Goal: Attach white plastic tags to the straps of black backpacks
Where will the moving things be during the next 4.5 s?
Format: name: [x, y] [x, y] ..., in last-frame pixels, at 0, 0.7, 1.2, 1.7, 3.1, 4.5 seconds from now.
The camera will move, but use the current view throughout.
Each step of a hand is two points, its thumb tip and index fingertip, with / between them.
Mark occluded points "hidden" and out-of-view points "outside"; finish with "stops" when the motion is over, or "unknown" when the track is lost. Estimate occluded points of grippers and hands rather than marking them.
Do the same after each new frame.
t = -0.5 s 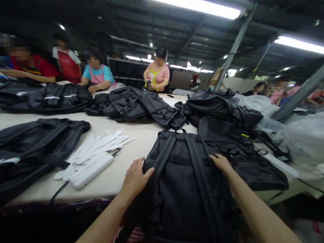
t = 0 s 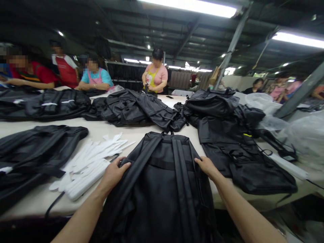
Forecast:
black backpack: [161, 188] [160, 188] [157, 198] [154, 210] [151, 216] [155, 209]
left hand: [131, 164]/[129, 159] [132, 205]/[129, 184] [132, 197]/[135, 187] [119, 203]/[123, 200] [146, 155]/[147, 162] [131, 206]/[122, 211]
right hand: [197, 158]/[197, 160] [189, 187]/[170, 183] [171, 195]/[158, 180] [139, 173]/[127, 167] [140, 163]/[137, 162] [152, 160]/[152, 162]

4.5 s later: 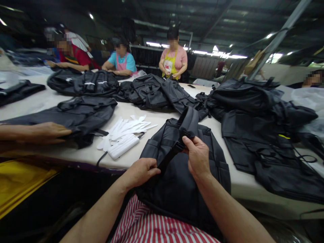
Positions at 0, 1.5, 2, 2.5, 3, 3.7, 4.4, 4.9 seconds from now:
black backpack: [182, 175] [183, 166] [184, 169] [191, 172] [200, 175] [192, 170] [189, 168] [187, 166]
left hand: [159, 170]/[152, 173] [198, 184]/[192, 188] [198, 202]/[193, 202] [230, 201]/[229, 202] [235, 171]/[232, 168] [216, 149]/[223, 156] [212, 149]/[218, 155] [208, 150]/[213, 155]
right hand: [185, 136]/[183, 138] [233, 213]/[235, 225] [215, 207]/[218, 209] [229, 177]/[224, 172] [238, 166]/[240, 171] [236, 179]/[231, 180] [221, 183]/[215, 175] [224, 185]/[223, 189]

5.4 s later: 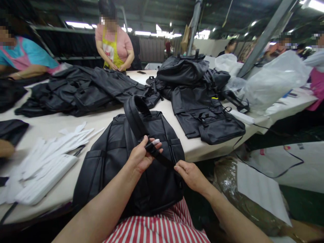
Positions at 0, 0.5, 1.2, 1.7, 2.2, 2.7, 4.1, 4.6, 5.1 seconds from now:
black backpack: [130, 165] [130, 165] [129, 169] [128, 169] [131, 170] [128, 171] [107, 170] [116, 169] [125, 169]
right hand: [176, 166]/[177, 173] [176, 166]/[174, 166] [169, 171]/[168, 170] [170, 176]/[165, 170] [167, 172]/[167, 154] [137, 169]/[140, 154] [86, 100]/[92, 104] [77, 143]/[79, 152] [95, 185]/[98, 183]

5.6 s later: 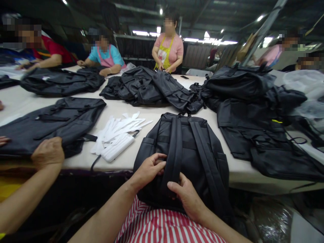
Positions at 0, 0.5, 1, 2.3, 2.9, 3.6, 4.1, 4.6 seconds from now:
left hand: [167, 162]/[168, 158] [171, 183]/[173, 190] [161, 176]/[164, 181] [171, 177]/[173, 176] [174, 181]/[172, 173] [175, 185]/[175, 176] [174, 186]/[176, 177] [174, 175]/[169, 184]
right hand: [170, 183]/[168, 175] [168, 198]/[168, 196] [178, 190]/[172, 191] [173, 177]/[175, 182] [175, 171]/[176, 174] [177, 169]/[176, 173] [175, 167]/[178, 169] [174, 167]/[177, 171]

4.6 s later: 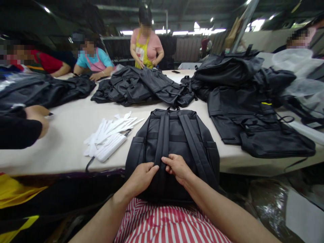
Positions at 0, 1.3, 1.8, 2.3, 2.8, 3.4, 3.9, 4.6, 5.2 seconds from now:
black backpack: [173, 157] [173, 151] [177, 149] [176, 149] [167, 147] [164, 139] [162, 137] [161, 145] [164, 151]
white plastic tag: hidden hidden hidden hidden hidden hidden hidden [114, 124] [179, 134]
left hand: [160, 165]/[157, 175] [160, 163]/[159, 169] [158, 160]/[156, 167] [157, 155]/[157, 161] [151, 159]/[155, 163] [154, 167]/[155, 171] [157, 170]/[156, 172] [151, 165]/[151, 171] [153, 160]/[154, 166]
right hand: [162, 159]/[165, 162] [162, 157]/[160, 159] [172, 156]/[167, 148] [162, 161]/[158, 159] [158, 162]/[151, 160] [114, 128]/[115, 129] [103, 136]/[105, 138] [118, 126]/[122, 127] [183, 125]/[186, 126]

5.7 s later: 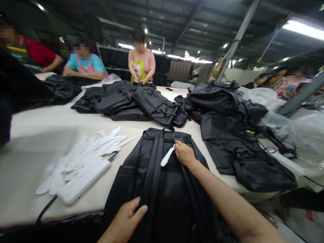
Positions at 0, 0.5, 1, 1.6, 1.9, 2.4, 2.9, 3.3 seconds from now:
black backpack: [161, 188] [161, 184] [161, 187] [167, 190] [167, 192] [167, 189] stops
white plastic tag: [168, 156] [158, 142] [156, 141] [165, 139] [168, 135] [207, 139] [170, 187] [178, 210]
white plastic tag: hidden hidden hidden hidden [182, 175] [213, 162] [215, 164] [215, 164]
left hand: [148, 204]/[153, 204] [150, 204]/[153, 200] [151, 204]/[155, 203] [151, 203]/[154, 204] [150, 205]/[154, 202] [146, 202]/[148, 199] [142, 202]/[143, 205] [144, 202]/[144, 206]
right hand: [176, 148]/[175, 147] [171, 149]/[171, 150] [170, 151]/[169, 151] [166, 156]/[165, 156] [177, 145]/[177, 146] [208, 141]/[208, 141] [184, 176]/[178, 169] [170, 186]/[166, 167]

